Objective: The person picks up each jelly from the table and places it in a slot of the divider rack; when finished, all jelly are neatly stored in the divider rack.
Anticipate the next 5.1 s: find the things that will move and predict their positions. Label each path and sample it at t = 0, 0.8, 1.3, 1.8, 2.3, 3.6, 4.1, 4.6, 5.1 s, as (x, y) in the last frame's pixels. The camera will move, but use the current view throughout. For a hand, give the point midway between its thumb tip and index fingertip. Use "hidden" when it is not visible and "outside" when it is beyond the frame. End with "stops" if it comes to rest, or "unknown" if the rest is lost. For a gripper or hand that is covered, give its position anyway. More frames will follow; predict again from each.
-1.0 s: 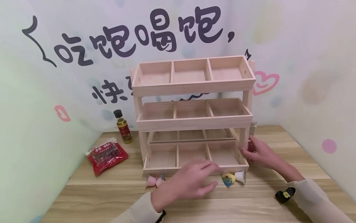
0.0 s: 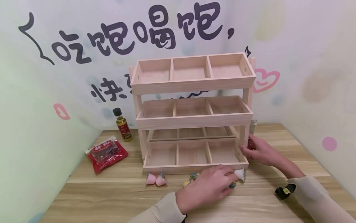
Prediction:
yellow-orange jelly cup: (233, 184) (232, 187) (231, 189) (229, 189) (226, 162) (217, 151) (216, 153) stops
left hand: (233, 183) (231, 184) (231, 189) (231, 193) (228, 164) (217, 153) (216, 156) (216, 157) (237, 167)

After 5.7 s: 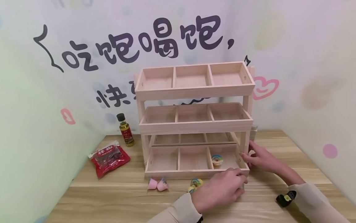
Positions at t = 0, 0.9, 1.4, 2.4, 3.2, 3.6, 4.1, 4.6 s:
white jelly cup: (240, 184) (239, 190) (239, 182) (228, 150) (229, 160) (228, 161) (230, 163) (233, 165)
left hand: (243, 187) (238, 192) (240, 182) (230, 150) (229, 162) (228, 160) (228, 161) (232, 164)

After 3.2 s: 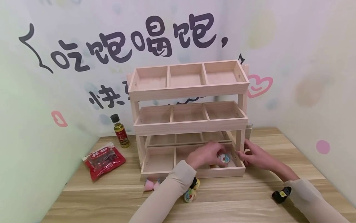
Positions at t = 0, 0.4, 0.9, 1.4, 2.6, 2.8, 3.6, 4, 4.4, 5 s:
left hand: (225, 160) (224, 159) (224, 160) (228, 163) (226, 160) (224, 160) (226, 159) (217, 155) (202, 170) (196, 182)

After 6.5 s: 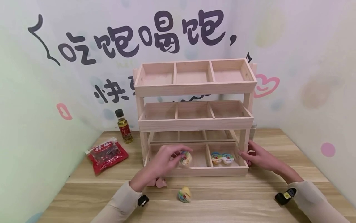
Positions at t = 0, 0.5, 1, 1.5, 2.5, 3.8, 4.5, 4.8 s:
yellow jelly cup: (184, 195) (184, 195) (184, 195) (184, 195) (184, 195) (184, 195) (189, 192) (191, 190)
left hand: (188, 154) (188, 152) (188, 155) (190, 159) (189, 160) (197, 167) (191, 189) (192, 185)

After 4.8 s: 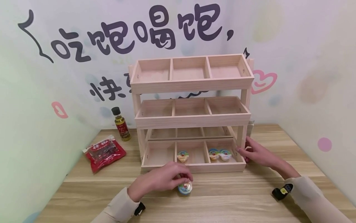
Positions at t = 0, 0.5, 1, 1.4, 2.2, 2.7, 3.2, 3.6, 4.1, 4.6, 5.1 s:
yellow jelly cup: (185, 188) (186, 185) (186, 183) (187, 181) (196, 154) (197, 150) (198, 154) (196, 156) stops
left hand: (189, 181) (187, 186) (190, 184) (192, 184) (202, 157) (202, 152) (202, 156) (200, 157) (197, 157) (197, 158) (191, 148)

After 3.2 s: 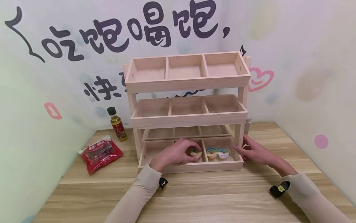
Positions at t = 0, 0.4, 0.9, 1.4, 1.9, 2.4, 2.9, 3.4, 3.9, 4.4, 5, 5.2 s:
pink jelly cup: (155, 179) (155, 179) (155, 179) (155, 179) (155, 179) (155, 179) (155, 179) (154, 179) (162, 181) (165, 180) (163, 173) (162, 163)
left hand: (199, 155) (197, 157) (195, 156) (195, 157) (188, 147) (178, 154) (162, 166) (159, 175) (165, 182) (167, 184) (169, 175) (167, 164)

